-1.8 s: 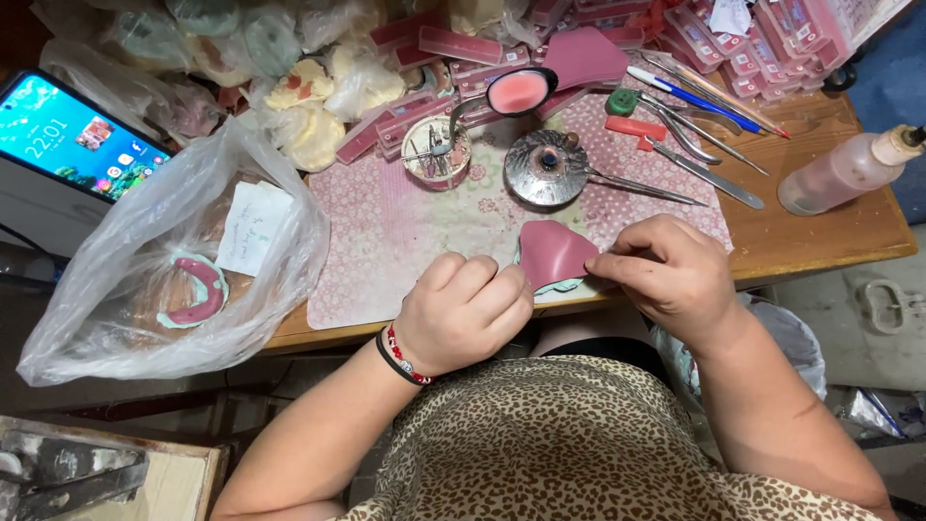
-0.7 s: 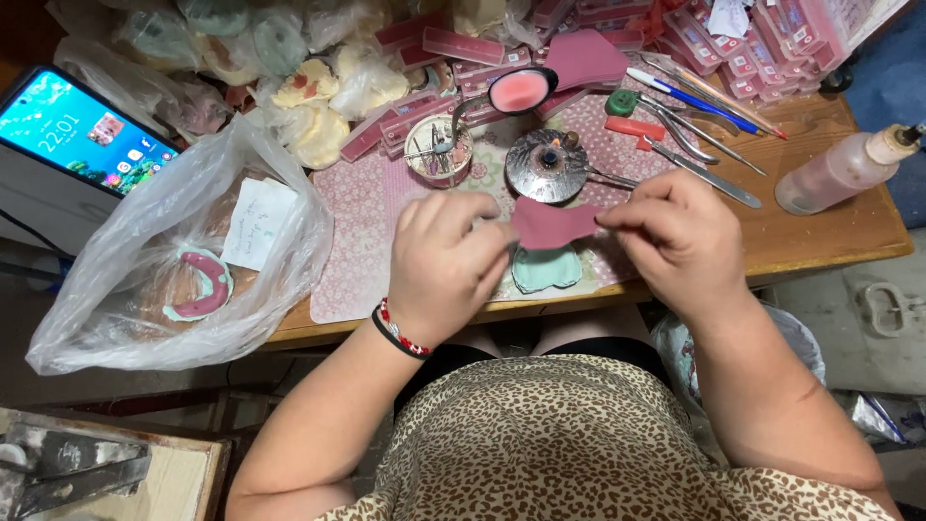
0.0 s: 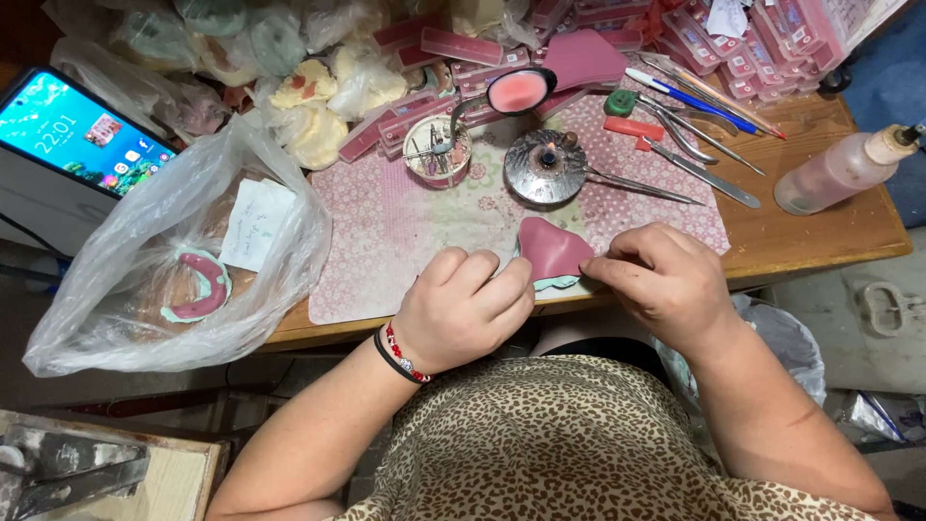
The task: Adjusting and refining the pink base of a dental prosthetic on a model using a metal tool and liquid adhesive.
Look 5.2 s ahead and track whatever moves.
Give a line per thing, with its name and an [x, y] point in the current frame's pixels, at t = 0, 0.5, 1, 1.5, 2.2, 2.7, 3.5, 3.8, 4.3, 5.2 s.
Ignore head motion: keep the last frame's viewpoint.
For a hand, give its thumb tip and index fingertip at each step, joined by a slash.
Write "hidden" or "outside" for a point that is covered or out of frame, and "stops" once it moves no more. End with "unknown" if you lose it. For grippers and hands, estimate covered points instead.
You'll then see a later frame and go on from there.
pink wax sheet: [553, 250] [550, 252] [548, 251] [553, 266] [575, 311] [576, 314] [564, 321] [562, 316] [575, 297] [557, 285]
mint green dental model: [554, 282] [542, 285] [526, 282] [528, 282] [572, 286] [568, 289] [545, 293] [540, 288] [547, 308] [561, 332]
left hand: [528, 282]/[521, 285] [537, 293]/[510, 217] [530, 281]/[511, 211] [522, 281]/[510, 204] [548, 290]/[562, 250] [545, 287]/[553, 264] [552, 302]/[527, 254] [550, 297]/[525, 248] [541, 332]/[562, 310] [549, 329]/[563, 297]
right hand: [602, 252]/[598, 270] [602, 285]/[566, 270] [579, 284]/[555, 279] [579, 304]/[563, 273] [565, 299]/[566, 279] [570, 295]/[562, 267] [576, 306]/[554, 272] [574, 293]/[554, 261] [593, 275]/[589, 234] [560, 342]/[561, 279]

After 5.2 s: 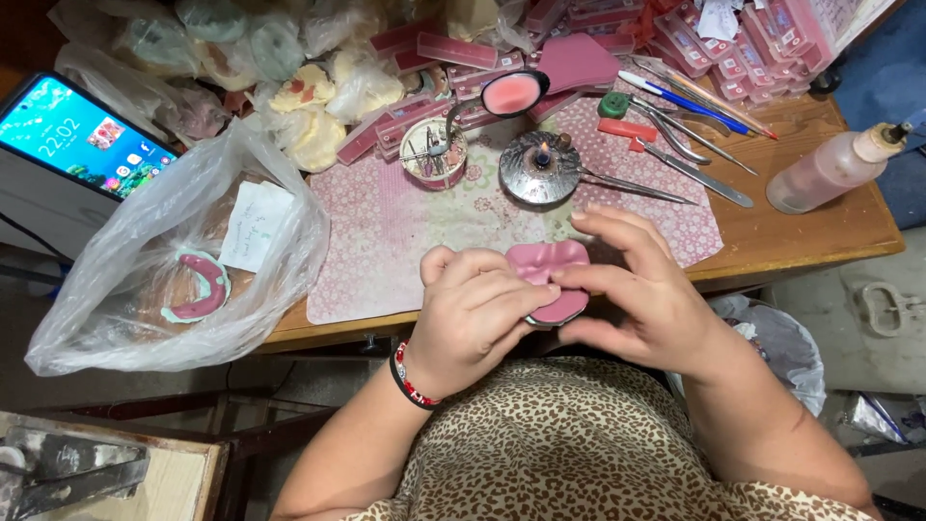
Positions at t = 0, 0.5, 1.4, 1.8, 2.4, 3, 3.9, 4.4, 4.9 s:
pink wax sheet: [551, 279] [565, 281] [542, 294] [551, 304] [528, 290] [528, 274] [515, 257] [516, 254] [531, 279]
mint green dental model: [551, 318] [531, 288] [513, 313] [530, 276] [502, 295] [498, 294] [486, 278] [485, 276] [498, 292]
plastic squeeze-bottle alcohol torch: [829, 171] [829, 171] [829, 171] [829, 171] [838, 169] [604, 295] [587, 327] [589, 324] [627, 282]
left hand: [543, 321]/[557, 290] [524, 297]/[541, 286] [542, 285]/[542, 253] [552, 294]/[548, 261] [535, 274]/[524, 258] [481, 230]/[530, 232] [432, 222]/[516, 223] [423, 215]/[517, 213] [541, 279]/[536, 238]
right hand: [556, 336]/[556, 274] [580, 307]/[572, 283] [601, 293]/[603, 238] [581, 305]/[594, 244] [795, 174]/[867, 162] [579, 338]/[614, 259] [570, 366]/[584, 299] [573, 357]/[587, 296] [602, 311]/[631, 252]

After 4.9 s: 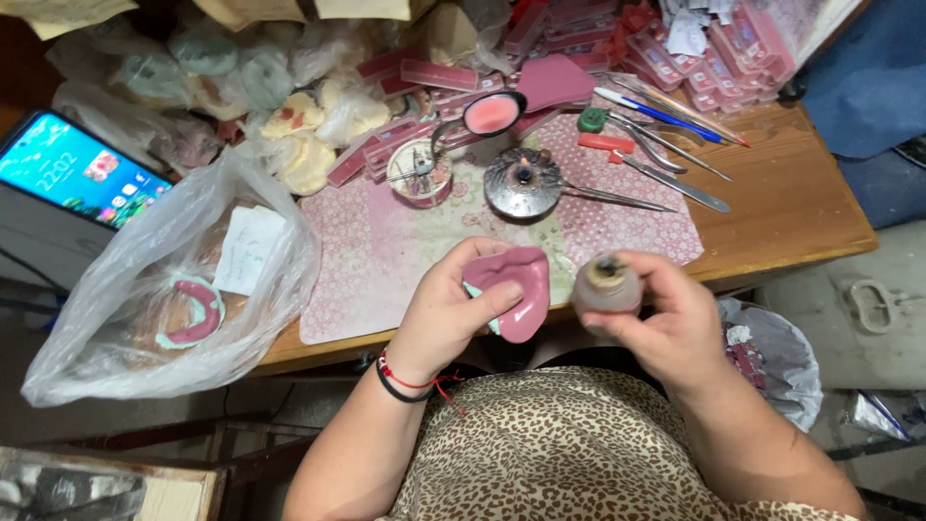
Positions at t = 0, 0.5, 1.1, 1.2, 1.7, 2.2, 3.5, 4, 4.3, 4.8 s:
pink wax sheet: [515, 289] [523, 305] [542, 332] [543, 330] [544, 352] [537, 343] [536, 319] [546, 319] [546, 323] [534, 310]
mint green dental model: [483, 304] [491, 311] [533, 299] [535, 306] [540, 333] [522, 306] [504, 333] [538, 347] [544, 355] [537, 350]
plastic squeeze-bottle alcohol torch: [608, 289] [819, 174] [807, 171] stops
left hand: [524, 289]/[519, 249] [526, 297]/[520, 275] [550, 316]/[538, 282] [548, 315]/[536, 286] [549, 344]/[545, 316] [540, 332]/[533, 296] [506, 301]/[504, 244] [546, 355]/[547, 316] [551, 375]/[551, 331] [545, 365]/[544, 331]
right hand: [587, 318]/[612, 260] [791, 178]/[847, 152] [554, 328]/[553, 285] [552, 332]/[553, 294] [573, 368]/[565, 333] [573, 330]/[557, 298] [557, 342]/[553, 314] [551, 355]/[560, 298] [558, 366]/[561, 325] [543, 359]/[545, 344]

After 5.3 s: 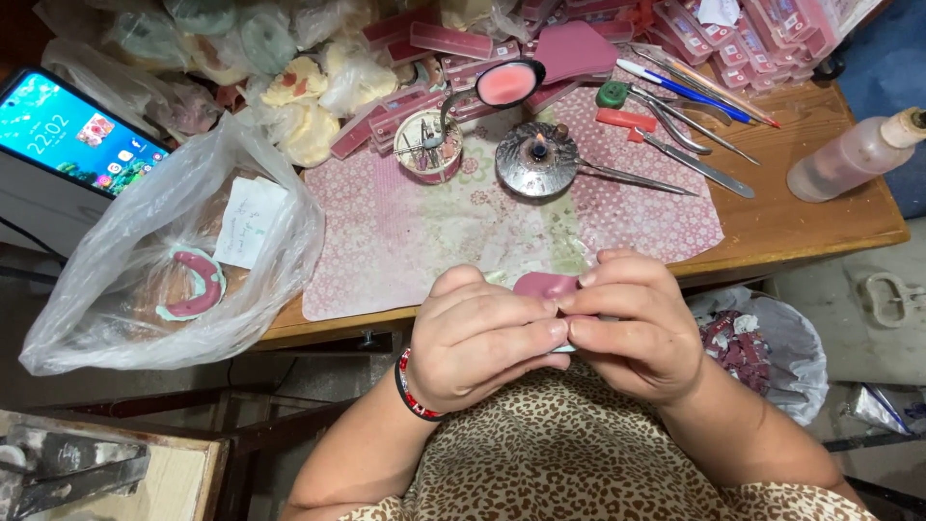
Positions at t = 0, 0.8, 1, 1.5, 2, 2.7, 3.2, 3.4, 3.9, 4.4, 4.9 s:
pink wax sheet: [546, 291] [557, 310] [559, 319] [579, 304] [543, 295] [524, 290] [520, 268] stops
mint green dental model: [561, 347] [529, 332] [527, 341] [541, 301] [549, 261] [525, 270] [503, 237] stops
plastic squeeze-bottle alcohol torch: [851, 158] [851, 158] [851, 158] [851, 158] [851, 158] [862, 158] [665, 255] [593, 293] [587, 290] [593, 293] [583, 291]
left hand: [566, 356]/[568, 329] [550, 362]/[558, 342] [548, 361]/[558, 355] [506, 325]/[513, 221] [540, 289]/[540, 264] [522, 276]/[522, 255] [509, 277]/[500, 217] [509, 273]/[495, 211] [506, 270]/[481, 203] stops
right hand: [565, 341]/[564, 334] [574, 358]/[563, 357] [584, 355]/[573, 363] [566, 339]/[581, 353] [574, 328]/[570, 340] [807, 163]/[879, 139] [630, 298]/[671, 233] [579, 339]/[602, 254] [575, 327]/[591, 258] [582, 327]/[598, 266] [571, 328]/[586, 260]

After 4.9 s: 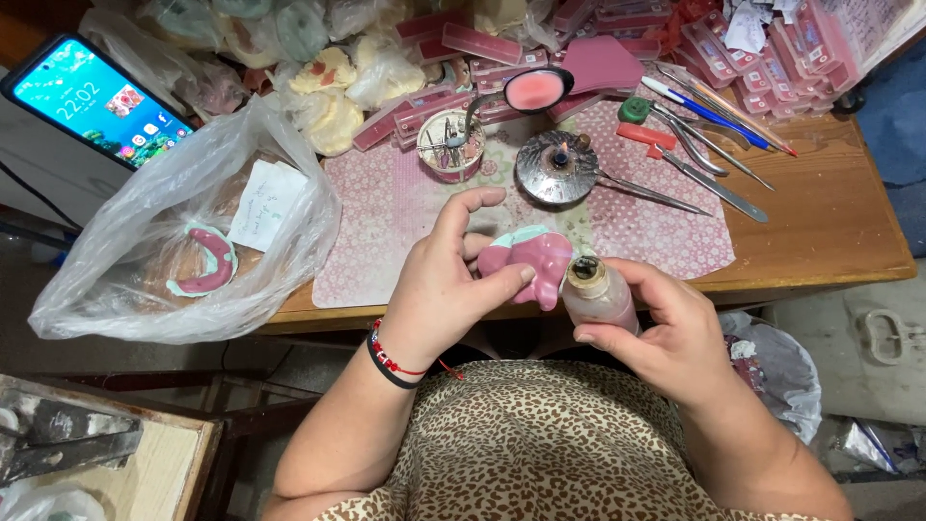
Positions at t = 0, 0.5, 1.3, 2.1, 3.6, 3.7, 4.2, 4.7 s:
pink wax sheet: [532, 265] [525, 267] [536, 298] [531, 309] [537, 319] [539, 319] [527, 308] [542, 319]
mint green dental model: [521, 234] [515, 236] [540, 263] [541, 330] [535, 270] [536, 272] [532, 265] [541, 280]
plastic squeeze-bottle alcohol torch: [598, 297] [760, 239] [864, 197] stops
left hand: [526, 274]/[503, 201] [508, 264]/[495, 204] [520, 284]/[515, 215] [541, 355]/[545, 310] [544, 352]/[541, 329] [547, 353]/[540, 334] [525, 348]/[527, 320] [539, 361]/[541, 336]
right hand: [579, 334]/[598, 268] [717, 255]/[782, 218] [646, 307]/[674, 270] [558, 346]/[558, 306] [575, 313]/[558, 308] [573, 309]/[565, 294] [566, 317]/[556, 291] [583, 317]/[570, 312]

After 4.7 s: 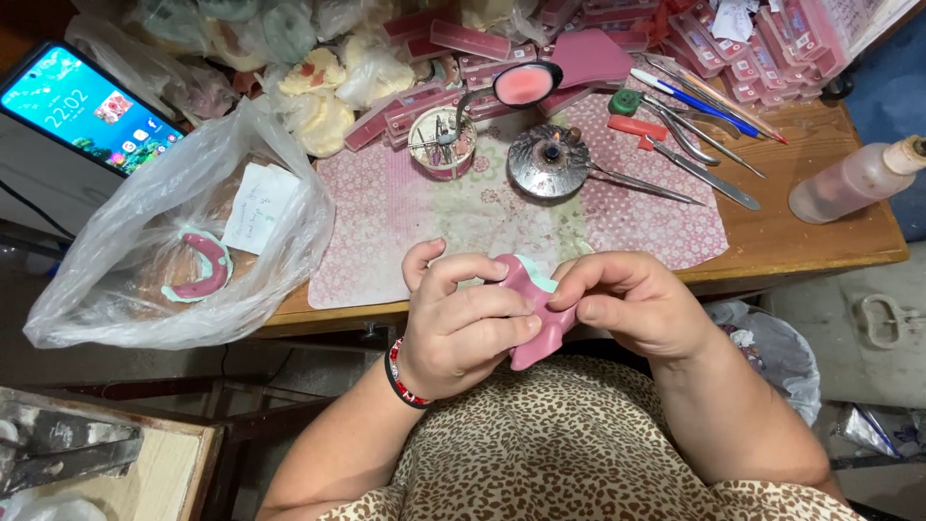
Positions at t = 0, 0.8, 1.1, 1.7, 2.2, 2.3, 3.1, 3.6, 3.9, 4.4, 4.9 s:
pink wax sheet: [537, 313] [558, 307] [562, 295] [547, 258] [535, 245] [533, 245] [531, 242] [519, 251] [517, 254] [490, 249] [487, 246]
mint green dental model: [535, 274] [563, 269] [555, 263] [517, 231] [501, 222] [499, 221] [499, 220] [495, 223] [497, 222] [495, 272] [478, 213]
plastic squeeze-bottle alcohol torch: [854, 182] [854, 182] [854, 182] [850, 188] [615, 291] [601, 299] [595, 287] [772, 223] [864, 170] [842, 175] [842, 175]
flat metal wax knife: [706, 177] [706, 177] [706, 177] [706, 177] [706, 177] [706, 177] [706, 177] [706, 177] [706, 177] [682, 166] [648, 203]
left hand: [535, 354]/[537, 329] [548, 301]/[537, 214] [562, 303]/[574, 246] [533, 252]/[516, 249] [519, 231]/[520, 199] [514, 230]/[517, 197] [513, 237]/[505, 189] [516, 249]/[516, 207] [518, 252]/[514, 234] [493, 245]/[501, 204] [491, 240]/[486, 204]
right hand: [578, 309]/[565, 304] [594, 291]/[603, 255] [649, 255]/[668, 222] [811, 199]/[890, 186] [595, 328]/[634, 260] [583, 334]/[614, 269] [581, 316]/[607, 260] [742, 245]/[810, 201] [832, 184]/[890, 161] [707, 189]/[705, 182] [714, 186]/[701, 171]

